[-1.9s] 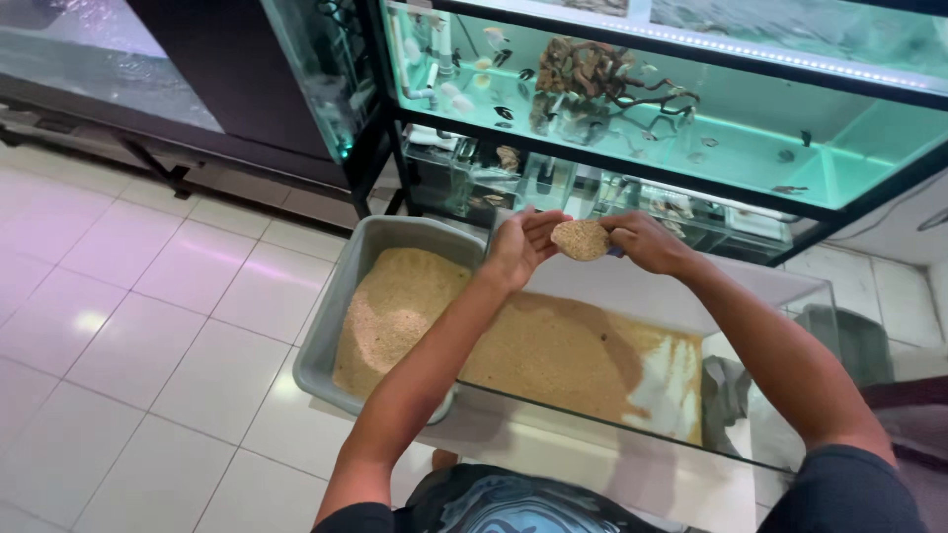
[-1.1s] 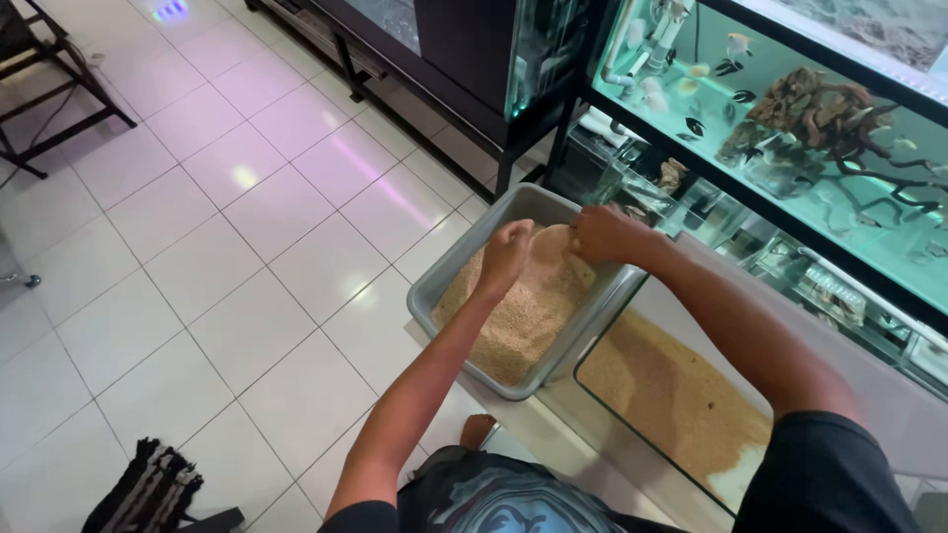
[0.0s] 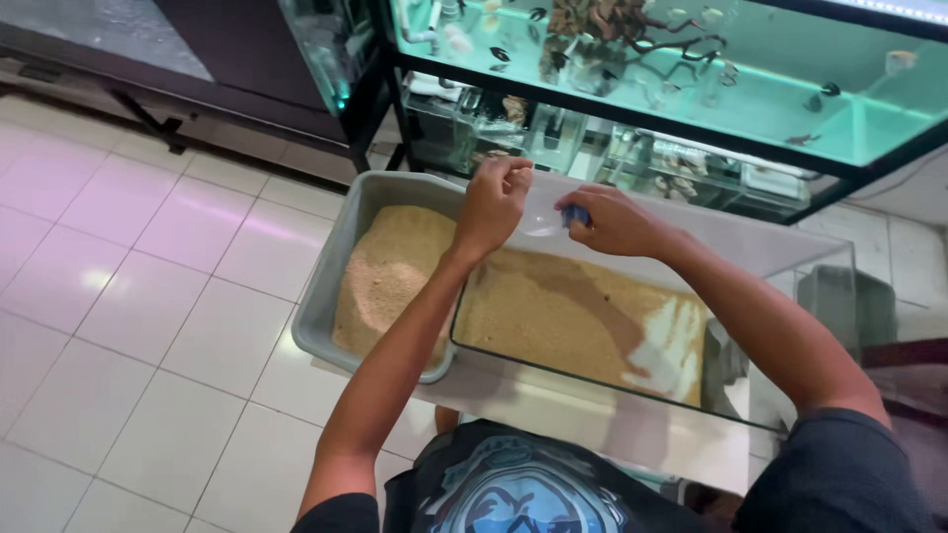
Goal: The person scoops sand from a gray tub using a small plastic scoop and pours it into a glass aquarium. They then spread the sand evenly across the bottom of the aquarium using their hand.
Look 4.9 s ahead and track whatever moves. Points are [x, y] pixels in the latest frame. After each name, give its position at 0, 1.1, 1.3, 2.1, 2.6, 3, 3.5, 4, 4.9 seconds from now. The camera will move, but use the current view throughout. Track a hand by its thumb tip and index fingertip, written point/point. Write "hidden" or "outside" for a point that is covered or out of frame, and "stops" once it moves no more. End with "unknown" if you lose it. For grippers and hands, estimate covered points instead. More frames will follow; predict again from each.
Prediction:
small clear plastic scoop with blue handle: [552, 221] [547, 296] [540, 304] [580, 284] [598, 227] [478, 197] [387, 235] [391, 222] [614, 240]
left hand: [530, 174]/[531, 164] [579, 256]/[574, 255] [580, 257]/[571, 255] [608, 200]/[612, 238] [563, 159]/[606, 180] [418, 158]/[452, 159] [336, 219]/[336, 221] [345, 210]/[346, 213] [610, 217]/[612, 208]
right hand: [569, 228]/[559, 207] [551, 308]/[544, 293] [550, 322]/[553, 311] [603, 280]/[591, 288] [625, 223]/[601, 223] [502, 189]/[488, 199] [408, 228]/[414, 218] [417, 234]/[403, 212] [624, 257]/[622, 233]

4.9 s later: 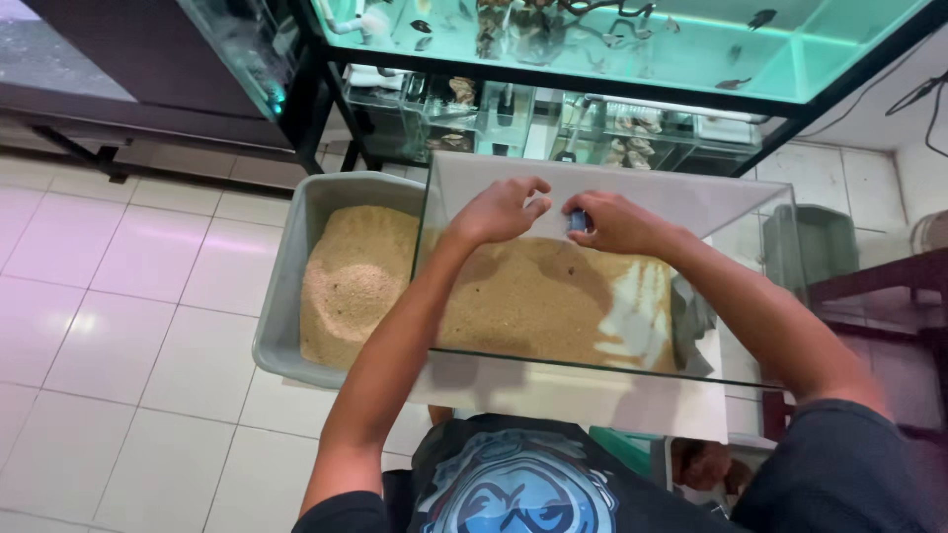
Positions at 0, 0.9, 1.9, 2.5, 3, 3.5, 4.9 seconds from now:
small clear plastic scoop with blue handle: [558, 222] [525, 274] [557, 210] [446, 183] [341, 225] [316, 242] [591, 249]
left hand: [547, 201]/[550, 191] [525, 210]/[518, 207] [516, 145]/[560, 166] [391, 134]/[436, 130] [264, 211]/[292, 202] [267, 241]/[277, 228] [588, 228]/[590, 214]
right hand: [571, 238]/[567, 214] [531, 281]/[534, 279] [586, 211]/[561, 212] [478, 175]/[455, 183] [349, 215]/[354, 217] [348, 241]/[330, 231] [608, 257]/[604, 236]

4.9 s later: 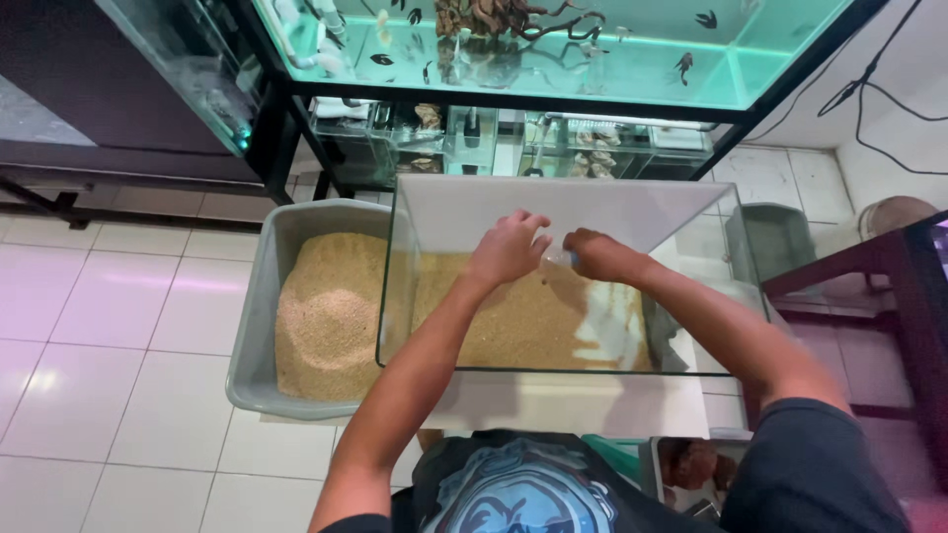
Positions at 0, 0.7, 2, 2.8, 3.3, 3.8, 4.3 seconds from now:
small clear plastic scoop with blue handle: [557, 259] [540, 297] [530, 236] [324, 241] [317, 287] [313, 255] [417, 218]
left hand: [548, 240]/[550, 226] [540, 239]/[541, 230] [480, 172]/[521, 187] [238, 222]/[283, 219] [271, 285]/[278, 279] [272, 260]/[265, 242] [364, 187]/[372, 174]
right hand: [574, 266]/[568, 246] [552, 310]/[553, 296] [553, 229]/[549, 249] [339, 217]/[344, 235] [333, 281]/[332, 265] [346, 264]/[317, 246] [441, 222]/[422, 200]

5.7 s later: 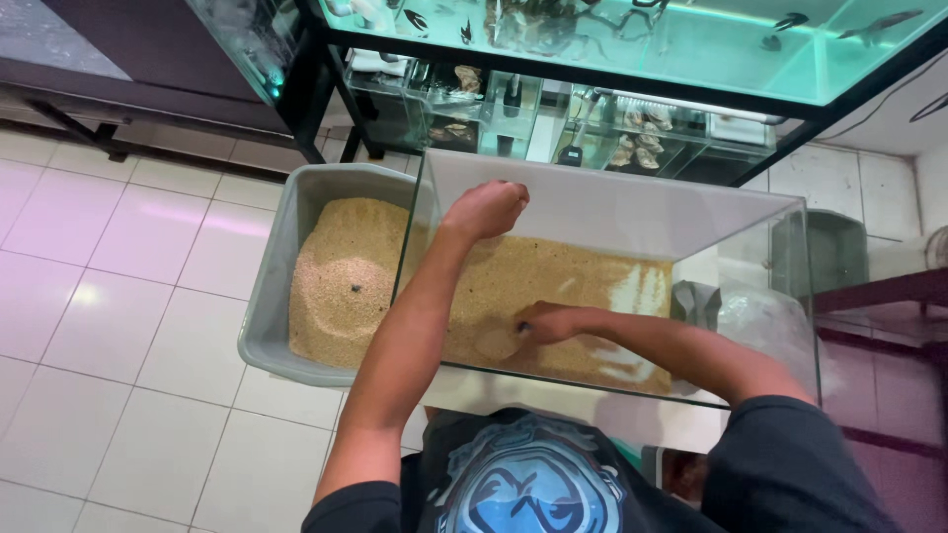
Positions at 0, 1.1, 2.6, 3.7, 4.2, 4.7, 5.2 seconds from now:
small clear plastic scoop with blue handle: [505, 341] [520, 181] [440, 201] [484, 283] [481, 307] [485, 229] [346, 208]
left hand: [526, 205]/[527, 206] [478, 135]/[526, 135] [396, 168]/[409, 163] [491, 214]/[494, 212] [485, 198]/[494, 207] [429, 152]/[474, 165] [269, 175]/[314, 171]
right hand: [514, 336]/[515, 333] [563, 178]/[536, 177] [464, 215]/[446, 186] [495, 293]/[494, 281] [495, 302]/[491, 308] [523, 220]/[495, 221] [377, 198]/[361, 191]

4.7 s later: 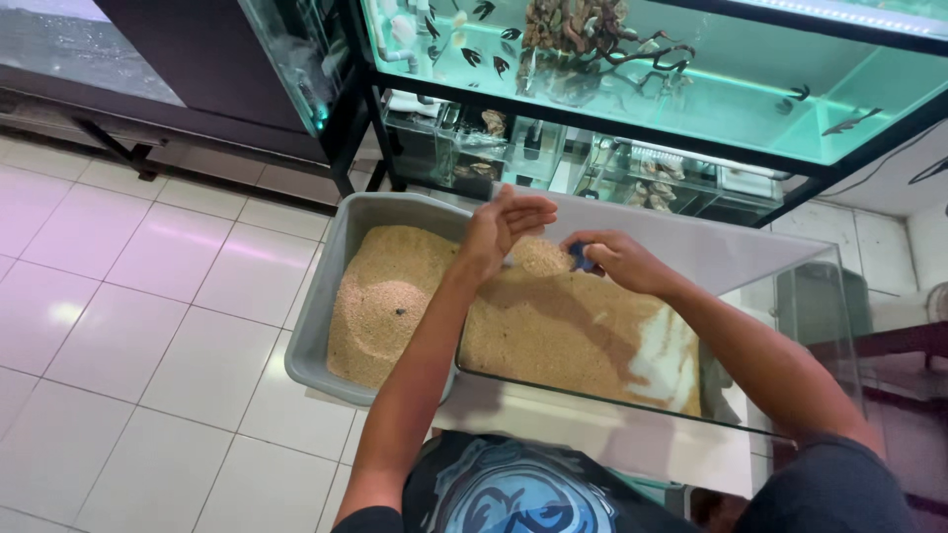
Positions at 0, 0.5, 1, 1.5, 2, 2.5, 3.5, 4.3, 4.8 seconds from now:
small clear plastic scoop with blue handle: [551, 258] [428, 232] [375, 260] [415, 243] [547, 242] [552, 278] [521, 318] [493, 236] [377, 258]
left hand: [511, 186]/[547, 199] [373, 198]/[407, 198] [325, 258]/[345, 249] [366, 230]/[383, 217] [514, 202]/[528, 198] [554, 232]/[560, 231] [545, 222]/[553, 227] [437, 190]/[475, 192] [322, 247]/[349, 243]
right hand: [588, 251]/[560, 251] [460, 224]/[442, 217] [402, 266]/[381, 246] [445, 251]/[420, 231] [574, 257]/[563, 226] [571, 295]/[563, 275] [538, 304]/[528, 313] [526, 218]/[504, 224] [392, 249]/[396, 248]

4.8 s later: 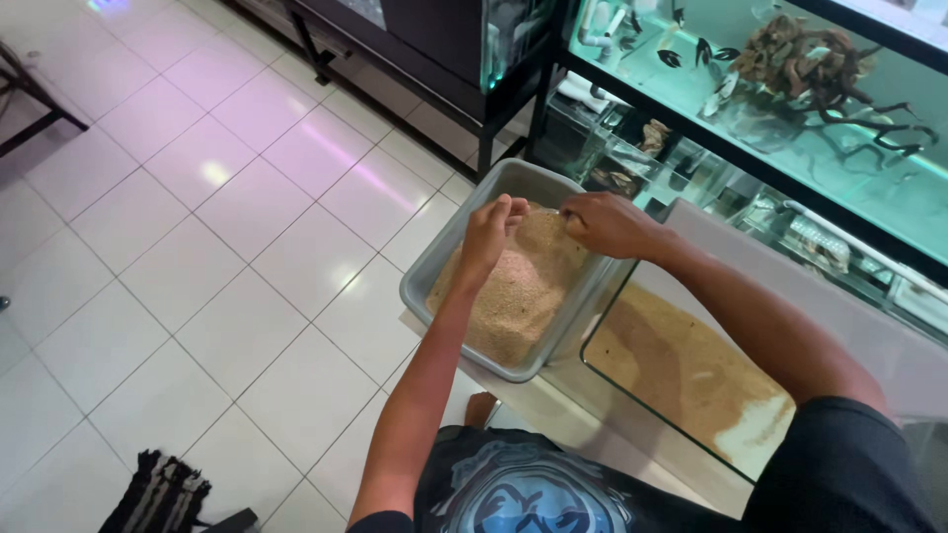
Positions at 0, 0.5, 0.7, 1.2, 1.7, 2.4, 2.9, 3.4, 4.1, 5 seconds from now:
small clear plastic scoop with blue handle: [547, 225] [536, 251] [542, 238] [546, 226] [551, 226] [555, 224] [552, 224] [554, 231] stops
left hand: [507, 195]/[526, 201] [503, 254]/[500, 247] [527, 282]/[512, 259] [547, 287]/[541, 254] [506, 276]/[486, 248] [521, 305]/[526, 292] [528, 323]/[524, 316] [534, 327]/[540, 316] [493, 301]/[500, 296] [499, 271]/[512, 270]
right hand: [566, 223]/[566, 223] [560, 262]/[546, 246] [563, 258]/[554, 234] [560, 248]/[560, 226] [565, 242]/[564, 227] [569, 243]/[566, 224] [569, 242]/[564, 225] [568, 246]/[564, 227] stops

